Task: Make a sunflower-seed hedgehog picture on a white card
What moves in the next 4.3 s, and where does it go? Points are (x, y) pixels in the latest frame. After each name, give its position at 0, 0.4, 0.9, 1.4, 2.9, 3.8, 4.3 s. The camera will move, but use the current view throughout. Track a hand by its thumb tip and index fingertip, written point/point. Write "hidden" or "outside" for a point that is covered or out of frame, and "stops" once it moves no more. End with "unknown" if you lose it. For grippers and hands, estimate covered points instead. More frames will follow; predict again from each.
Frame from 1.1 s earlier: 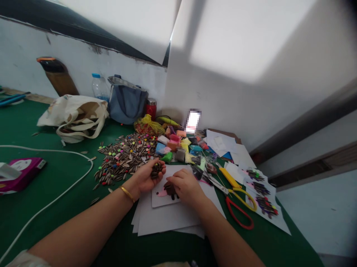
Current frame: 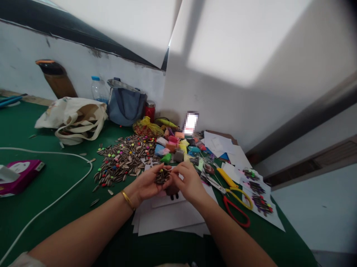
striped sunflower seed: (170, 171) (168, 169) (169, 171) (168, 182) stops
left hand: (164, 165)/(168, 167) (169, 166)/(167, 169) (169, 167)/(166, 172) (164, 162)/(163, 168) (163, 176)/(163, 179) (159, 183)/(163, 183) (156, 186)/(163, 183)
right hand: (173, 173)/(171, 175) (170, 169)/(169, 170) (173, 171)/(170, 172) (169, 180)/(167, 182) (169, 182)/(167, 184) (170, 178)/(168, 179) (173, 181)/(168, 181)

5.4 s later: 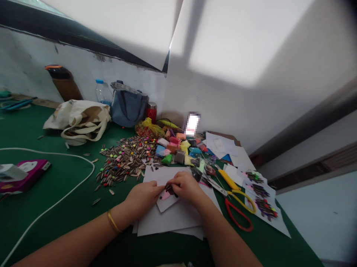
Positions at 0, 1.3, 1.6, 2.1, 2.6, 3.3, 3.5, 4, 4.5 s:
white card with clay hedgehog: (171, 192) (170, 187) (170, 187) (166, 186) stops
left hand: (159, 193)/(163, 193) (159, 175)/(163, 172) (166, 175)/(171, 174) (168, 188)/(173, 184) (169, 180)/(166, 185) (158, 179)/(160, 180) stops
right hand: (173, 185)/(166, 185) (185, 184)/(180, 183) (184, 178)/(176, 169) (167, 184)/(164, 184) (169, 182)/(167, 182) (173, 186)/(171, 187) stops

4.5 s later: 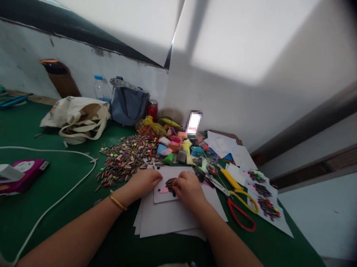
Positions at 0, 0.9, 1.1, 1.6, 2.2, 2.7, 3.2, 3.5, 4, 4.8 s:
left hand: (159, 179)/(162, 179) (166, 190)/(165, 193) (166, 190)/(164, 193) (164, 191)/(162, 193) (165, 191)/(163, 194) (167, 188)/(166, 189) (155, 180)/(158, 179) (161, 171)/(162, 169) (161, 164)/(170, 178) (175, 179)/(169, 189)
right hand: (175, 185)/(174, 187) (175, 185)/(174, 187) (175, 185)/(174, 187) (175, 185)/(174, 187) (175, 185)/(174, 187) (176, 184)/(175, 186) (187, 183)/(182, 168) (187, 182)/(180, 168) (176, 182)/(170, 175) (173, 184)/(169, 184)

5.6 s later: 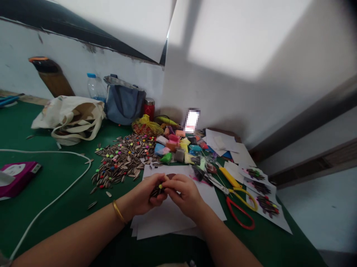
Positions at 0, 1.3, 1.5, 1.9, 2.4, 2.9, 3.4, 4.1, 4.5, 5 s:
handful of sunflower seeds: (157, 191) (154, 184) (156, 182) (156, 185) (157, 184) (161, 188) hidden hidden hidden hidden
striped sunflower seed: (165, 186) (180, 178) (178, 170) (180, 172) (247, 168) hidden hidden hidden hidden hidden
left hand: (167, 175)/(166, 184) (165, 170)/(160, 182) (163, 170)/(163, 180) (165, 171)/(162, 180) (165, 172)/(163, 182) (170, 175)/(167, 186) (172, 181)/(165, 188) (161, 177)/(164, 179) (159, 188)/(166, 186) (160, 189)/(167, 189)
right hand: (167, 188)/(162, 186) (179, 180)/(179, 179) (183, 173)/(177, 171) (180, 174)/(176, 172) (250, 172)/(246, 169) (239, 177)/(235, 174) (172, 183)/(168, 182) stops

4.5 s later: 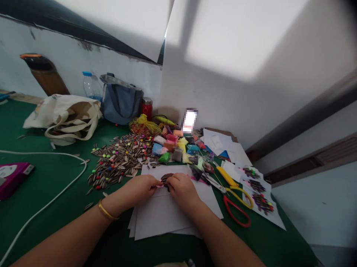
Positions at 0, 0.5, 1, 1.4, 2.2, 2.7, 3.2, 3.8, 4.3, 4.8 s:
striped sunflower seed: hidden hidden hidden hidden hidden hidden hidden hidden (163, 188) (169, 184)
left hand: (157, 188)/(164, 186) (158, 189)/(165, 189) (158, 190)/(164, 189) (158, 190)/(163, 190) (158, 192)/(164, 189) (157, 191)/(164, 188) (156, 191)/(164, 189) (163, 172)/(164, 183) (168, 183)/(175, 179) (158, 176)/(162, 177)
right hand: (169, 183)/(167, 185) (169, 183)/(166, 185) (168, 183)/(165, 185) (174, 182)/(173, 184) (171, 182)/(171, 184) (171, 182)/(170, 184) (171, 182)/(171, 184) (184, 178)/(177, 166) (166, 187)/(164, 186) (174, 184)/(171, 186)

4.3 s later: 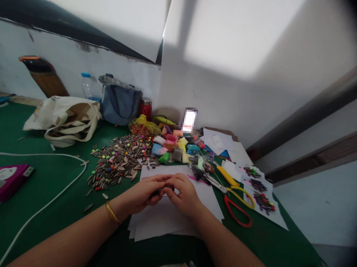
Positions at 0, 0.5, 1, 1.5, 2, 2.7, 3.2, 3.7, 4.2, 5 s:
striped sunflower seed: (162, 188) (170, 185) (168, 186) (168, 186) (168, 186) (168, 186) hidden hidden hidden hidden
striped sunflower seed: hidden hidden hidden hidden hidden hidden hidden hidden (168, 178) (179, 172)
left hand: (168, 184)/(175, 179) (158, 177)/(162, 177) (156, 187)/(162, 188) (158, 192)/(167, 190) (158, 193)/(166, 192) (158, 194)/(165, 193) (166, 178)/(169, 170) (170, 181)/(174, 181) (166, 176)/(167, 181) (159, 169)/(154, 174)
right hand: (166, 188)/(164, 187) (174, 184)/(171, 187) (171, 185)/(170, 186) (171, 185)/(171, 186) (171, 185)/(171, 186) (171, 185)/(171, 186) (167, 187)/(164, 185) (166, 188)/(164, 191) (172, 180)/(171, 184) (181, 172)/(178, 172)

